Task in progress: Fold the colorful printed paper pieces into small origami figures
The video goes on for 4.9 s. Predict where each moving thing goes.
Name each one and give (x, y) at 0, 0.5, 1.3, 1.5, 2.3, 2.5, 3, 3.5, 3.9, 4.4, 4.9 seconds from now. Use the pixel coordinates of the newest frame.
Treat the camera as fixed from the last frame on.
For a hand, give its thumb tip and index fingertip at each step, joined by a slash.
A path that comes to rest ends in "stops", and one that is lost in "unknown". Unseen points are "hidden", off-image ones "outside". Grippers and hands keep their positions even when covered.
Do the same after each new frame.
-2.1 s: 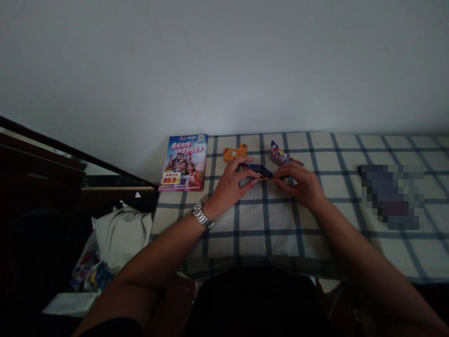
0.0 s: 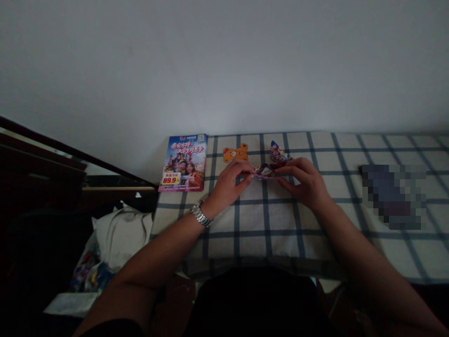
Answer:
folded paper boat with red lettering: (265, 172) (267, 174) (269, 165) (274, 159) (266, 174) stops
left hand: (253, 175)/(254, 174) (252, 172)/(251, 168) (250, 170)/(246, 162) (250, 170)/(247, 163) (257, 179)/(258, 167) (257, 180)/(257, 167) (261, 183)/(260, 171) (260, 184)/(263, 173) (260, 185)/(264, 176) stops
right hand: (278, 179)/(275, 174) (282, 174)/(279, 166) (286, 171)/(285, 169) (289, 167)/(289, 165) (279, 179)/(278, 174) (279, 178)/(277, 172) (274, 183)/(272, 172) (275, 183)/(272, 172) (272, 187)/(269, 175) stops

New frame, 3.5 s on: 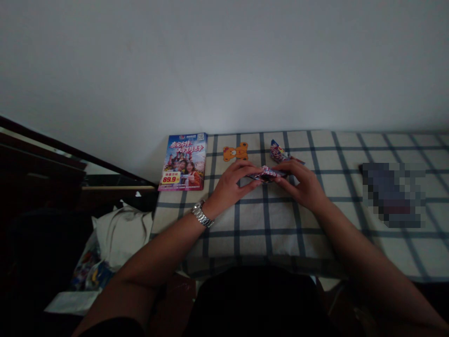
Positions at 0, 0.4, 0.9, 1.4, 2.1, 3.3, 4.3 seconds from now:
left hand: (260, 182)/(263, 172) (260, 184)/(264, 175) (261, 184)/(264, 177) (261, 184)/(264, 177) (256, 177)/(255, 171) (255, 176)/(254, 175) (257, 179)/(257, 179)
right hand: (275, 182)/(272, 171) (272, 186)/(269, 174) (272, 185)/(269, 175) (273, 185)/(269, 177) (280, 180)/(280, 173) (280, 179)/(280, 177) (277, 181)/(275, 179)

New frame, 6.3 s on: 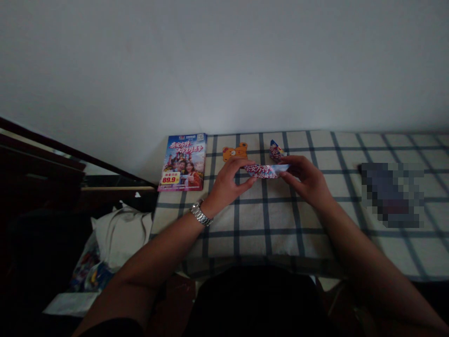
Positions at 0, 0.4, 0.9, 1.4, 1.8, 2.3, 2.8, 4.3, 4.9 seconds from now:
folded paper boat with red lettering: (266, 170) (267, 168) (287, 145) (284, 146) (275, 155) (267, 164) (272, 161) (267, 171) (266, 171)
folded paper boat with blue tip: (278, 152) (278, 152) (278, 152) (278, 158) (267, 165) (260, 173) (259, 174) (257, 171) (257, 171)
left hand: (255, 179)/(254, 165) (254, 177)/(253, 160) (253, 175)/(253, 162) (252, 174)/(253, 162) (250, 172)/(247, 156) (250, 174)/(251, 171) (252, 175)/(251, 168) stops
right hand: (281, 177)/(281, 161) (284, 172)/(287, 167) (300, 157)/(303, 156) (296, 157)/(300, 157) (288, 163)/(292, 163) (280, 170)/(283, 169) (286, 167)/(289, 164) (281, 176)/(281, 169) (280, 179)/(278, 166)

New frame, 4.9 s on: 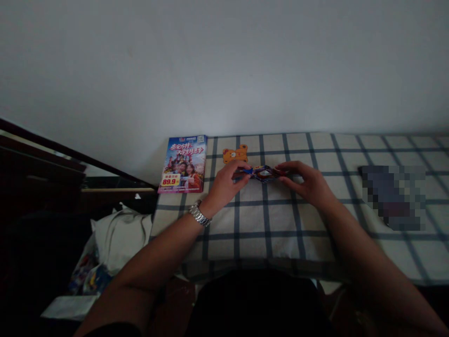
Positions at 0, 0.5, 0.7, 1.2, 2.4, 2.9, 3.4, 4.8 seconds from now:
folded paper boat with red lettering: (267, 173) (266, 174) (266, 174) (269, 172) (271, 171) (270, 171) (269, 172) (279, 163)
right hand: (280, 181)/(278, 168) (280, 184)/(278, 172) (282, 182)/(278, 175) (286, 174)/(283, 170) (288, 172)/(286, 166) (285, 172)/(283, 166) (284, 170)/(283, 167) (295, 162)/(294, 160)

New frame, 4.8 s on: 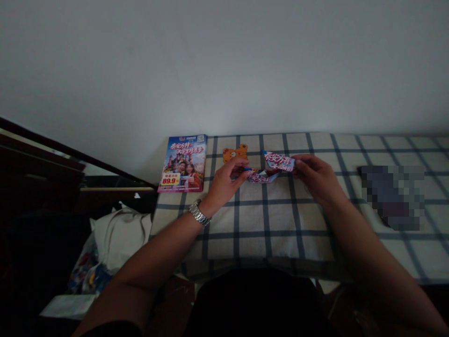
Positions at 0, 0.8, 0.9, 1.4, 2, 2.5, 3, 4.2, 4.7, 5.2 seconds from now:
folded paper boat with red lettering: (279, 163) (274, 169) (273, 170) (271, 171) (272, 171) (273, 169) (273, 168) (272, 168) (272, 170) (269, 173)
right hand: (295, 162)/(293, 160) (292, 165)/(290, 163) (291, 166)/(289, 163) (289, 166)/(288, 163) (288, 167)/(288, 163) (291, 166)/(290, 162) (292, 166)/(291, 161) (291, 166)/(289, 162) (290, 168)/(289, 163) (286, 172)/(283, 167)

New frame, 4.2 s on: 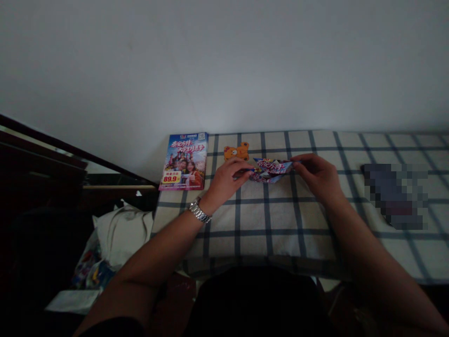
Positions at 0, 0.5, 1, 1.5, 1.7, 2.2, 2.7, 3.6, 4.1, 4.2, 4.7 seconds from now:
folded paper boat with red lettering: (274, 167) (274, 169) (270, 172) (270, 172) (268, 172) (266, 173) (268, 174) (267, 175) (267, 176) (267, 176) (272, 171)
right hand: (293, 165)/(291, 161) (292, 166)/(291, 161) (288, 170)/(285, 166) (288, 169)/(285, 166) (286, 173)/(283, 170) (277, 178)/(275, 169) (277, 178)/(277, 177) (276, 181)/(277, 179) (274, 183)/(275, 182) (274, 183)/(275, 182) (280, 177)/(280, 177)

